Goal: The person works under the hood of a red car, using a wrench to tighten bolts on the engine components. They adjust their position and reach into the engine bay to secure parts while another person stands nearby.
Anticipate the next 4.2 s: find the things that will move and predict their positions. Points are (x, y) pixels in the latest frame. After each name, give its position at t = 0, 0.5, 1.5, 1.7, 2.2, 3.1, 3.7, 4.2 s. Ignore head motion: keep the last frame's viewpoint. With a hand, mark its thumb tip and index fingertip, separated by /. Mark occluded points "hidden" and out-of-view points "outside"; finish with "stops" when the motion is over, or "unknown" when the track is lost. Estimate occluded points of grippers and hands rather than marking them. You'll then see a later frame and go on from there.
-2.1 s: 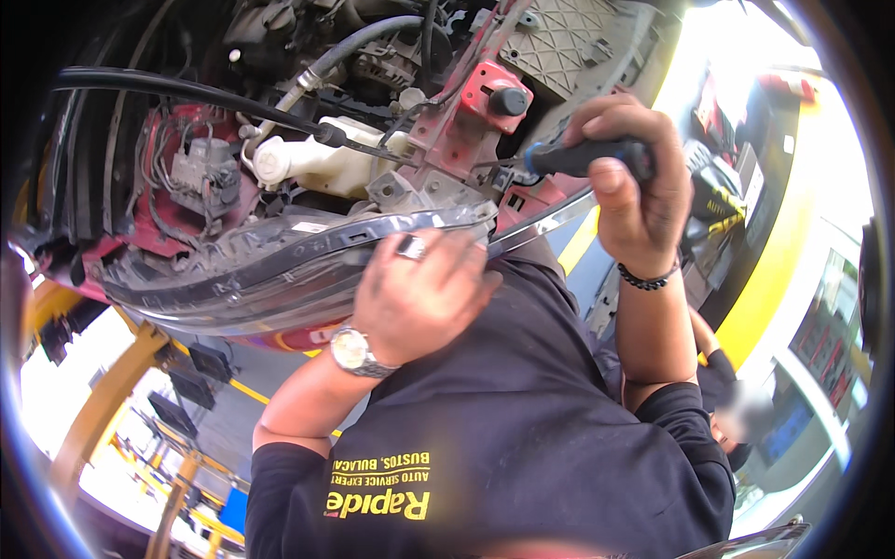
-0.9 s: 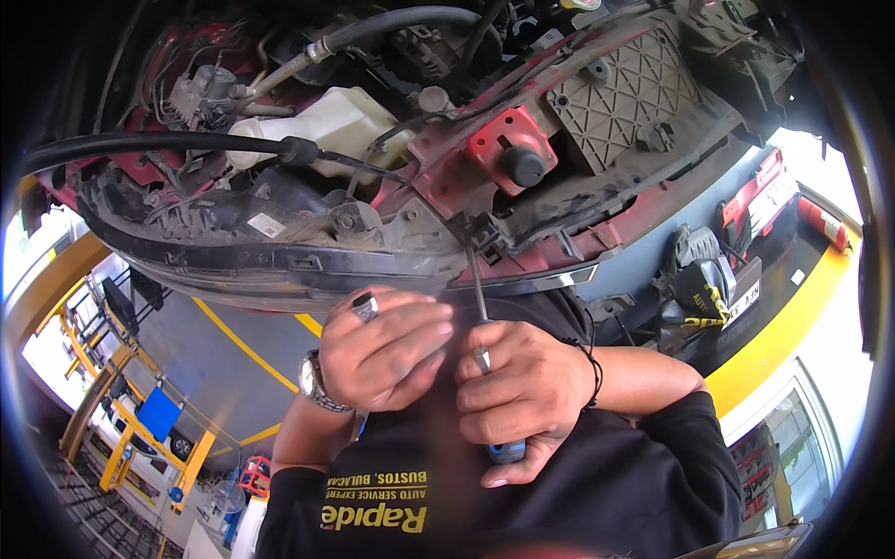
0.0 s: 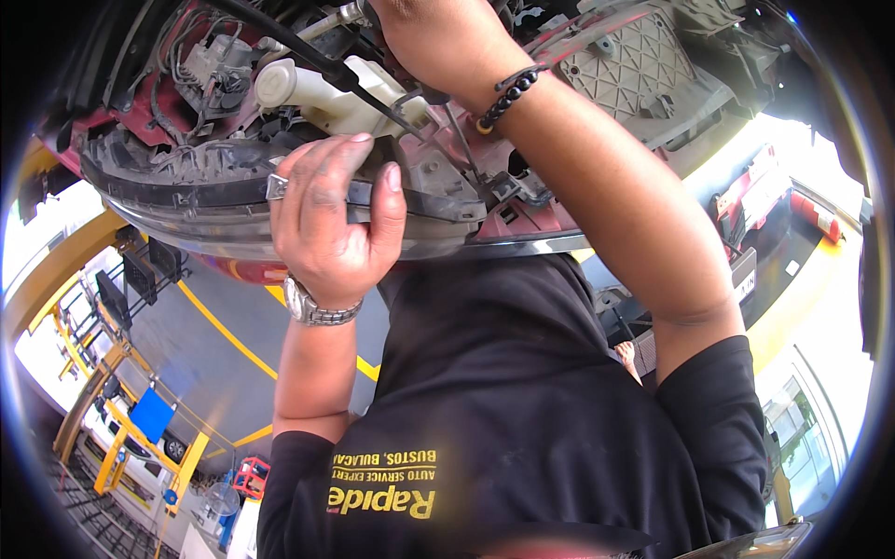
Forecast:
screwdriver with black and blue handle: (445, 108) (430, 102) (410, 110) (405, 110) (431, 94) (415, 96) (397, 102) (387, 107)
left hand: (385, 162)/(363, 136) (387, 142)/(361, 115) (488, 252)/(498, 214) (401, 153)/(396, 115) unknown
right hand: outside/(375, 13) outside/(349, 15) (328, 40)/(350, 45) (322, 44)/(358, 49) (360, 36)/(375, 38) (335, 30)/(357, 40) (319, 34)/(341, 41) (322, 37)/(335, 43)

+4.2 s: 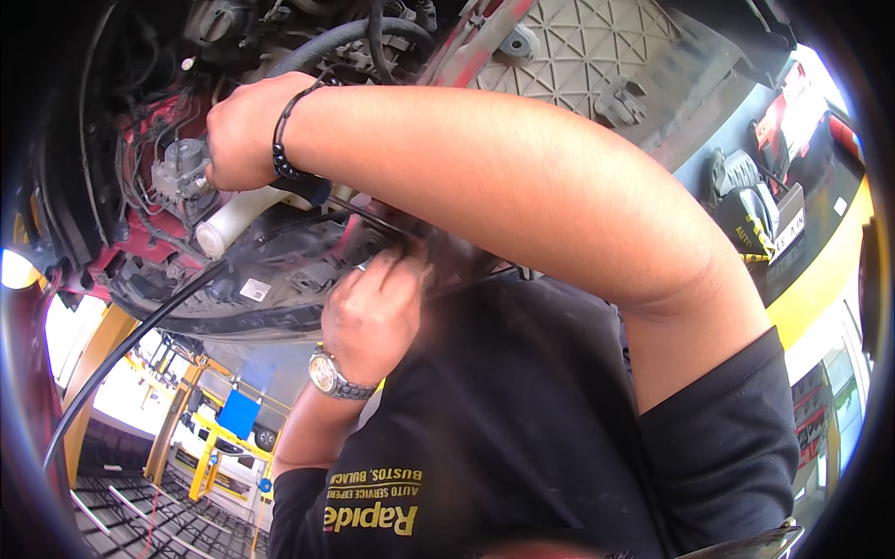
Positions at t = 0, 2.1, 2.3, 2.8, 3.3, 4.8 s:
screwdriver with black and blue handle: (317, 190) hidden hidden (343, 128) (338, 118) (288, 177)
ratchet wrench with blue grip: hidden hidden hidden (291, 518) (398, 320) (420, 330)
right hand: (223, 171)/(247, 148) (256, 144)/(268, 120) (248, 147)/(266, 122) (233, 141)/(251, 114) (224, 144)/(238, 115) (216, 164)/(214, 144)

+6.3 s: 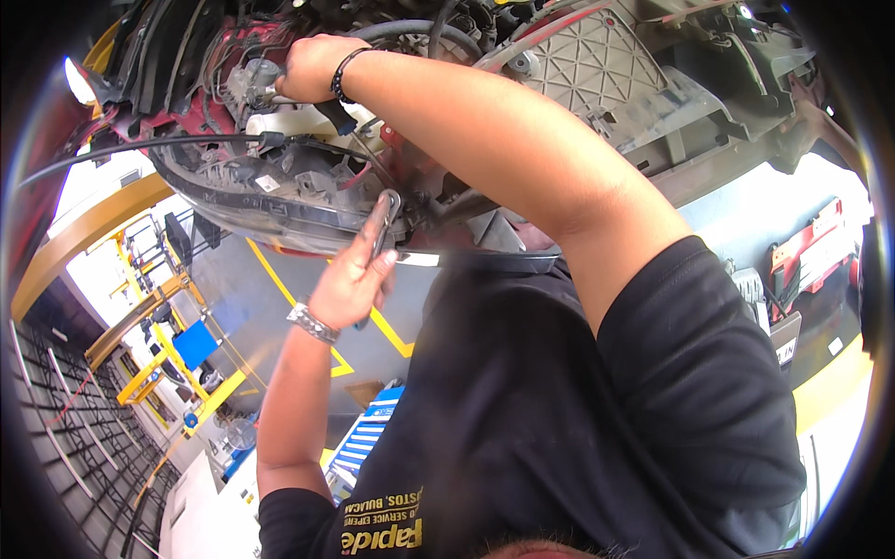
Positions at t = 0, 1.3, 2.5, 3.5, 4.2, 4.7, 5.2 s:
screwdriver with black and blue handle: (344, 123) (339, 127) (341, 123) (332, 126) (331, 134) stops
ratchet wrench with blue grip: (376, 256) (378, 247) (415, 287) (414, 285) (449, 268) (445, 273) (462, 233)
left hand: (387, 251)/(384, 198) (380, 262)/(367, 220) (401, 261)/(424, 235) (397, 243)/(417, 230) (403, 232)/(426, 214) (406, 233)/(415, 216) (399, 231)/(413, 207)
right hand: (277, 85)/(305, 78) (281, 93)/(301, 81) (327, 102)/(299, 82) (288, 90)/(295, 80) (292, 93)/(286, 88) stops

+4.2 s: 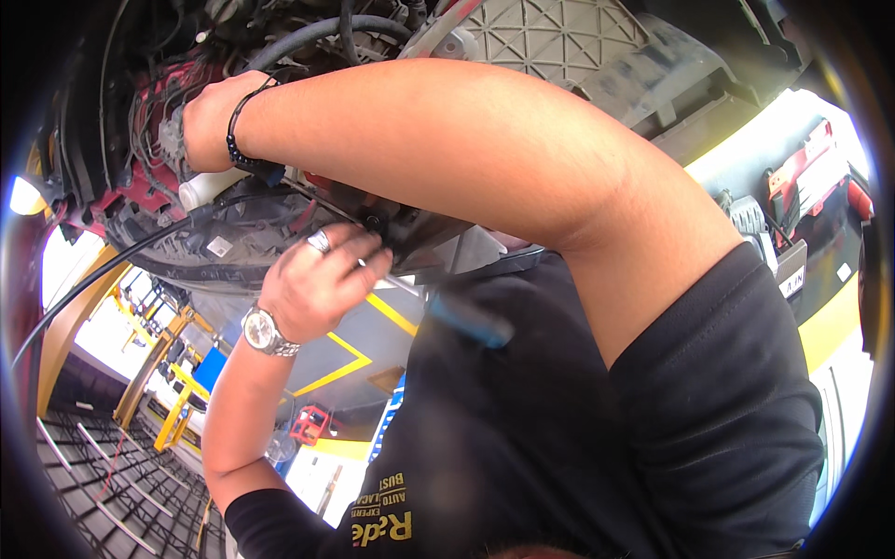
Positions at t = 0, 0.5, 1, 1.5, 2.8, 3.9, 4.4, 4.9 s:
ratchet wrench with blue grip: (422, 296) (422, 299) (430, 252) (416, 306) (404, 317) (432, 261) (424, 304) (432, 232)
left hand: (366, 267)/(384, 245) (371, 265)/(375, 247) (362, 265)/(369, 240) (342, 275)/(356, 251) (353, 281)/(368, 258) (365, 264)/(371, 239) (365, 276)/(381, 253) (361, 264)/(368, 235)

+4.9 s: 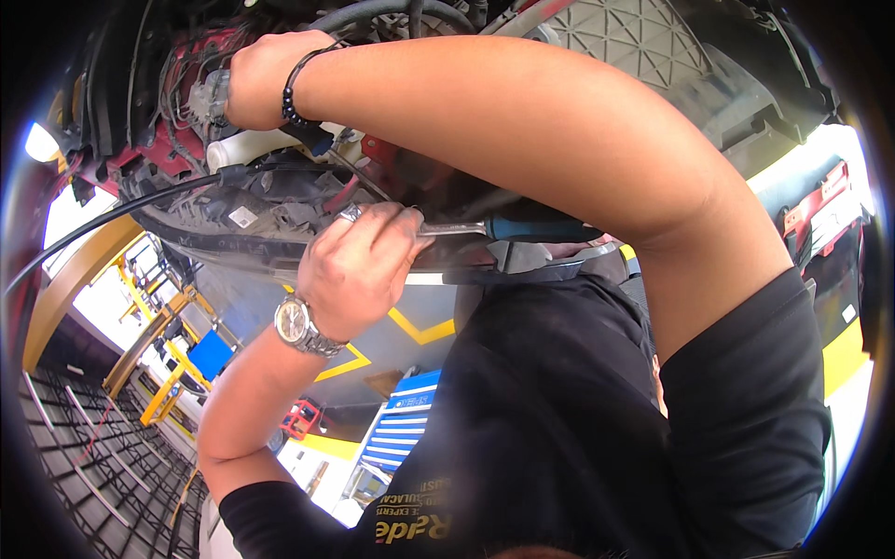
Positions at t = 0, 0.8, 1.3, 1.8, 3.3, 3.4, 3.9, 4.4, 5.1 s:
ratchet wrench with blue grip: (482, 228) (460, 301) (456, 300) (480, 231) (461, 304) (476, 239) (474, 234) (462, 306) (475, 218)
left hand: (401, 253)/(415, 222) (397, 270)/(420, 249) (395, 264)/(412, 244) (392, 259)/(406, 226) (395, 268)/(408, 246) (396, 259)/(405, 236) (397, 255)/(410, 227) (392, 265)/(418, 242) (405, 250)/(420, 221)

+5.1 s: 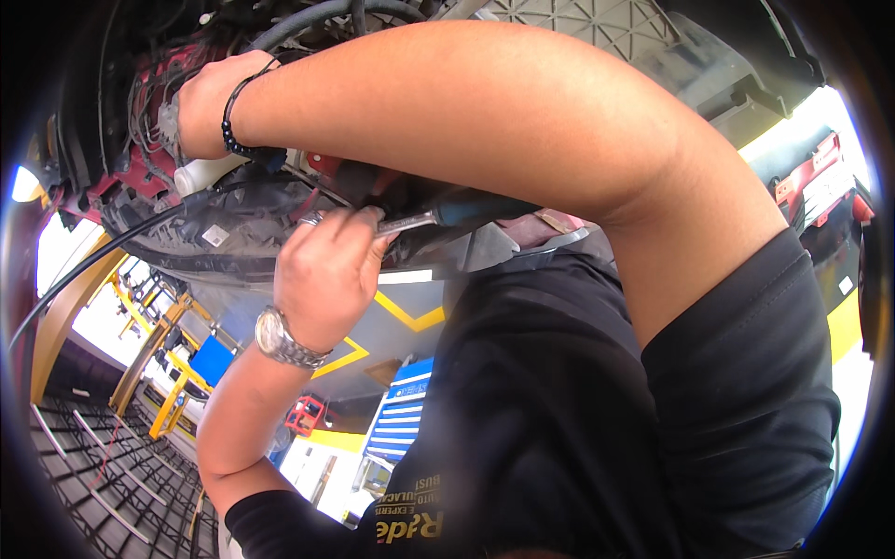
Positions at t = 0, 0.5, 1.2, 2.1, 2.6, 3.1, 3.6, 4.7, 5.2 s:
ratchet wrench with blue grip: (436, 215) (441, 233) (391, 314) (412, 289) (427, 310) (417, 312) (394, 301) (362, 268) (360, 261)
left hand: (369, 254)/(380, 224) (388, 255)/(372, 219) (365, 267)/(352, 246) (371, 244)/(387, 254) (386, 247)/(389, 249) (374, 249)/(374, 236) (379, 260)/(363, 249) (366, 233)/(345, 247) (369, 241)/(350, 254)
right hand: (211, 131)/(209, 118) (205, 138)/(213, 115) (210, 132)/(220, 115) (210, 113)/(219, 106) (199, 125)/(213, 120) (200, 129)/(212, 120) (198, 128)/(217, 114) (201, 125)/(212, 127) (208, 139)/(218, 129)

